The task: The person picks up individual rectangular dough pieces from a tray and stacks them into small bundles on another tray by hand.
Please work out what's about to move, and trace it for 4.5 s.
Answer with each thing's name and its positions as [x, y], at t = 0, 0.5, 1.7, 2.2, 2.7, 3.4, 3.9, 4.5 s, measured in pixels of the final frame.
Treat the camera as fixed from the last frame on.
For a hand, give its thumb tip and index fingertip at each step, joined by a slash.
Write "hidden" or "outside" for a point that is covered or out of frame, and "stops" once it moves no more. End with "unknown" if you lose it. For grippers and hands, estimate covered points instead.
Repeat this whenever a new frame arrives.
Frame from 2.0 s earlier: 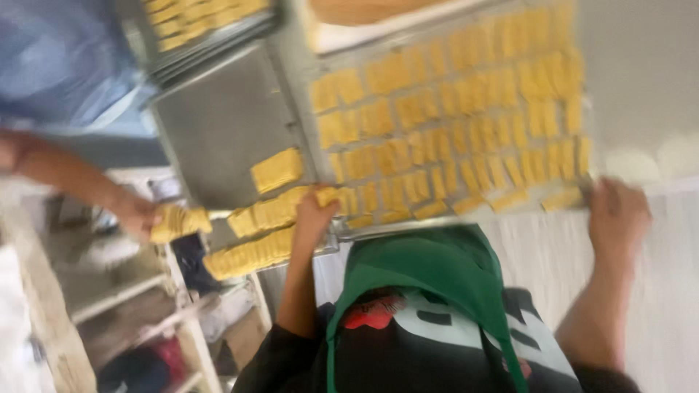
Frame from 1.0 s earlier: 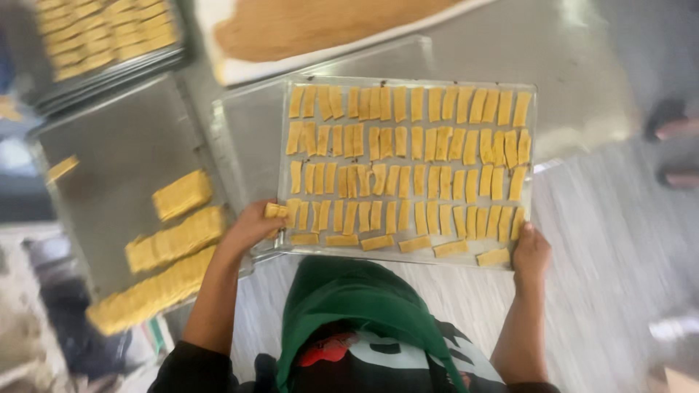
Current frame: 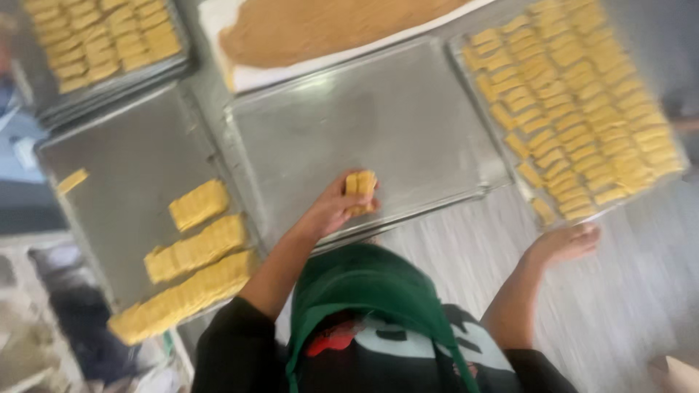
metal baking tray filled with dough strips: [568, 109] [579, 144] stops
bundle of yellow dough strips: [360, 186] [360, 172] [276, 149] [291, 143] [305, 146] [321, 138] [301, 133] [328, 140]
left hand: [367, 195]/[369, 173] [357, 177]/[355, 155] [281, 140]/[278, 136] [295, 135]/[295, 130] [310, 140]/[309, 134] [323, 138]/[320, 129] [306, 129]/[304, 120] [339, 141]/[330, 126]
right hand: [603, 219]/[610, 215] [377, 154]/[372, 142] [307, 126]/[302, 117] [318, 134]/[319, 126] [330, 139]/[330, 131] [346, 124]/[346, 117] [353, 150]/[350, 141] [373, 144]/[365, 133]

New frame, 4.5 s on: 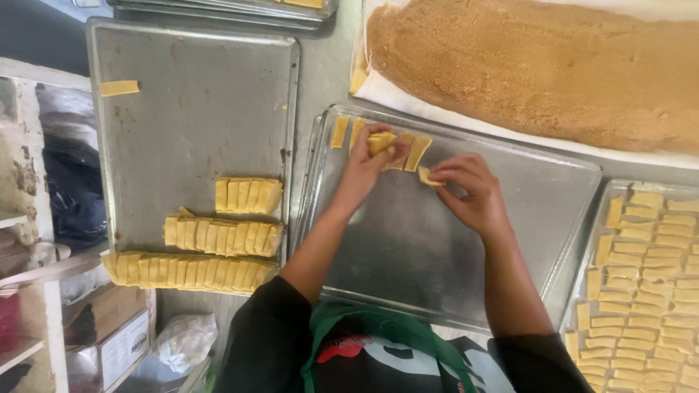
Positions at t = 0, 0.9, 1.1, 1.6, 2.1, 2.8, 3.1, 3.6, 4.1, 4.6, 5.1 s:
bundle of yellow dough strips: [382, 144] [414, 161] [382, 155] [389, 155] [400, 162] [405, 162] [433, 178] hidden hidden hidden hidden
bundle of yellow dough strips: [237, 195] [237, 195] [237, 195] [237, 195] [237, 195] [237, 195] [237, 195] [237, 195] [209, 174] [202, 184] [137, 220]
yellow dough strip: [429, 177] [403, 130] stops
left hand: [394, 152]/[390, 130] [418, 161]/[421, 140] [385, 150]/[386, 133] [387, 154]/[386, 136] [395, 154]/[395, 141] [403, 157]/[402, 136] [431, 173]/[431, 138] [368, 141]/[370, 115] [276, 148]/[257, 129] [299, 152]/[281, 126] [266, 161]/[261, 126]
right hand: [434, 180]/[434, 168] [433, 176]/[443, 168] [420, 171]/[423, 167] [411, 170]/[417, 161] [417, 177]/[423, 169] [438, 169]/[440, 158] [445, 162]/[446, 153] [480, 143]/[484, 135] [291, 173]/[284, 155] [302, 166]/[300, 143] [306, 163]/[303, 144]

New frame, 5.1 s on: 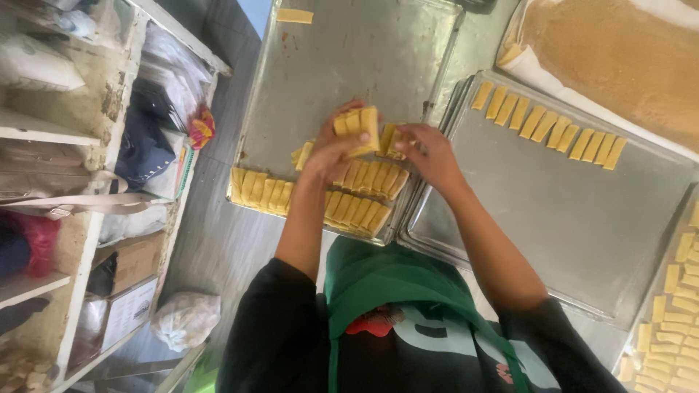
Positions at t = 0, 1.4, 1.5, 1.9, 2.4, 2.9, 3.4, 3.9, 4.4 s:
bundle of yellow dough strips: [357, 129] [544, 146] [544, 147] [558, 158] [570, 168] [590, 161] [575, 151] [571, 162] [554, 160]
yellow dough strip: hidden [693, 125] [663, 132] outside outside outside outside outside hidden
left hand: [366, 138]/[362, 107] [527, 160]/[520, 146] [525, 163]/[519, 152] [528, 163]/[527, 155] [537, 191]/[527, 165] [548, 190]/[537, 162] [539, 164]/[527, 150] [541, 174]/[531, 161] [534, 169]/[524, 153]
right hand: [399, 146]/[401, 127] [561, 171]/[573, 163] [551, 173]/[559, 163] [554, 173]/[568, 166] [556, 170]/[560, 160] [564, 181]/[574, 164] [567, 188]/[580, 182] [563, 189]/[576, 180] [544, 181]/[553, 163]

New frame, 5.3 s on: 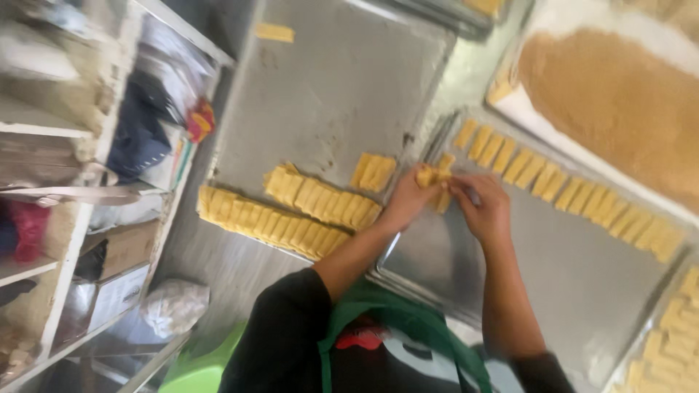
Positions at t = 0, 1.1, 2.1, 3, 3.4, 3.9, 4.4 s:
bundle of yellow dough strips: [434, 181] [442, 199] [434, 186] [440, 199] [411, 177] [431, 195] [434, 197]
left hand: [444, 178]/[435, 165] [450, 200]/[446, 189] [430, 195]/[433, 184] [449, 202]/[453, 183] [420, 176]/[421, 163] [439, 195]/[441, 183] [437, 192]/[441, 182]
right hand: [453, 179]/[456, 169] [458, 203]/[463, 189] [452, 201]/[459, 188] [457, 204]/[467, 196] [458, 203]/[463, 199] [459, 212]/[468, 208] [463, 221]/[469, 215]

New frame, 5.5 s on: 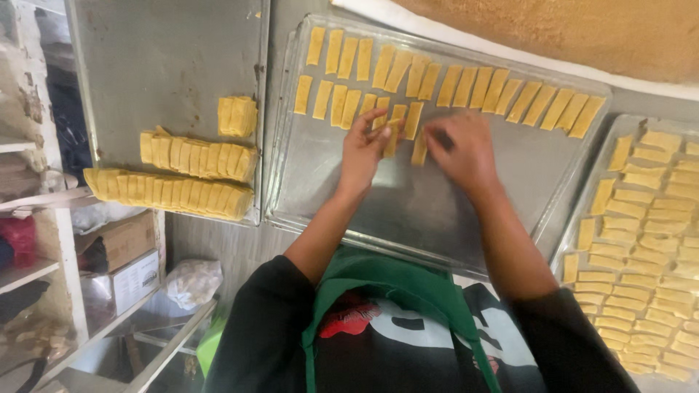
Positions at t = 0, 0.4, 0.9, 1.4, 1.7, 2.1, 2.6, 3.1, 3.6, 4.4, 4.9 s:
bundle of yellow dough strips: [390, 136] [417, 120] hidden hidden hidden hidden hidden hidden hidden hidden hidden
small bundle of yellow dough strips: [237, 116] [237, 116] [278, 81] [346, 88] [399, 119] [444, 110] [389, 99] [419, 125] [424, 124] [462, 122] [490, 133]
yellow dough strip: hidden hidden hidden hidden hidden [469, 121] [427, 112] [460, 102] [500, 84] stops
yellow dough strip: hidden hidden hidden hidden hidden hidden hidden hidden [476, 129] [518, 87] [518, 87]
yellow dough strip: hidden hidden hidden hidden hidden hidden hidden hidden hidden [527, 120] [552, 112]
left hand: [389, 133]/[384, 111] [413, 144]/[414, 119] [297, 87]/[268, 67] [379, 94]/[363, 54] [437, 113]/[437, 83] [459, 115]/[458, 90] [408, 109]/[403, 93] [434, 140]/[431, 128] [428, 133]/[426, 120] [442, 137]/[439, 116] [460, 140]/[463, 122]
right hand: [423, 134]/[429, 128] [441, 121]/[443, 112] [454, 110]/[456, 102] [425, 129]/[426, 111] [445, 96]/[452, 70] [489, 108]/[497, 95] [448, 123]/[452, 119] [455, 120]/[458, 106] [462, 142]/[469, 135] [477, 132]/[489, 111] [483, 131]/[488, 112]

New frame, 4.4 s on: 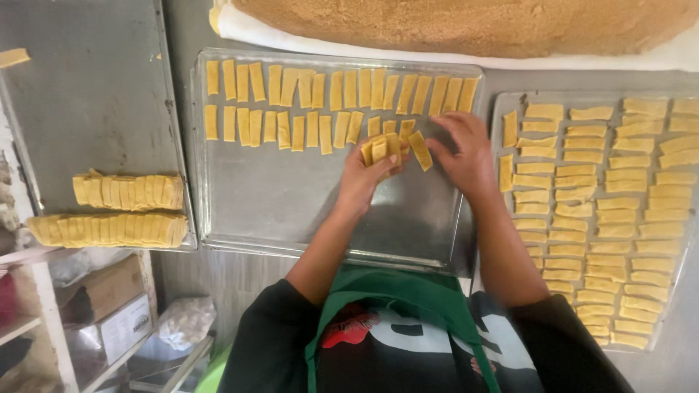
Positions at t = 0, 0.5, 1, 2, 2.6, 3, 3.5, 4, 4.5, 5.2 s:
small bundle of yellow dough strips: [383, 151] [410, 157] [373, 133] [401, 156] [298, 147] [308, 148] [327, 139] [343, 151] [321, 147] [312, 147]
yellow dough strip: [421, 151] [440, 141] [410, 128] stops
yellow dough strip: hidden hidden hidden [442, 143] [491, 121] stops
yellow dough strip: hidden hidden hidden hidden [275, 165] [251, 130] stops
yellow dough strip: hidden hidden hidden hidden hidden [207, 171] [267, 139] [242, 136] stops
left hand: [393, 157]/[390, 136] [411, 157]/[414, 138] [382, 139]/[382, 115] [409, 154]/[410, 143] [318, 139]/[313, 127] [328, 142]/[329, 129] [344, 140]/[341, 129] [348, 146]/[347, 134] [331, 140]/[328, 130] [319, 141]/[321, 131]
right hand: [424, 149]/[431, 127] [429, 147]/[430, 128] [431, 146]/[429, 136] [451, 138]/[455, 132] [359, 151]/[362, 146] [336, 139]/[333, 125] [368, 131]/[366, 125] [358, 139]/[356, 122] [361, 139]/[360, 131] [360, 151]/[359, 141]

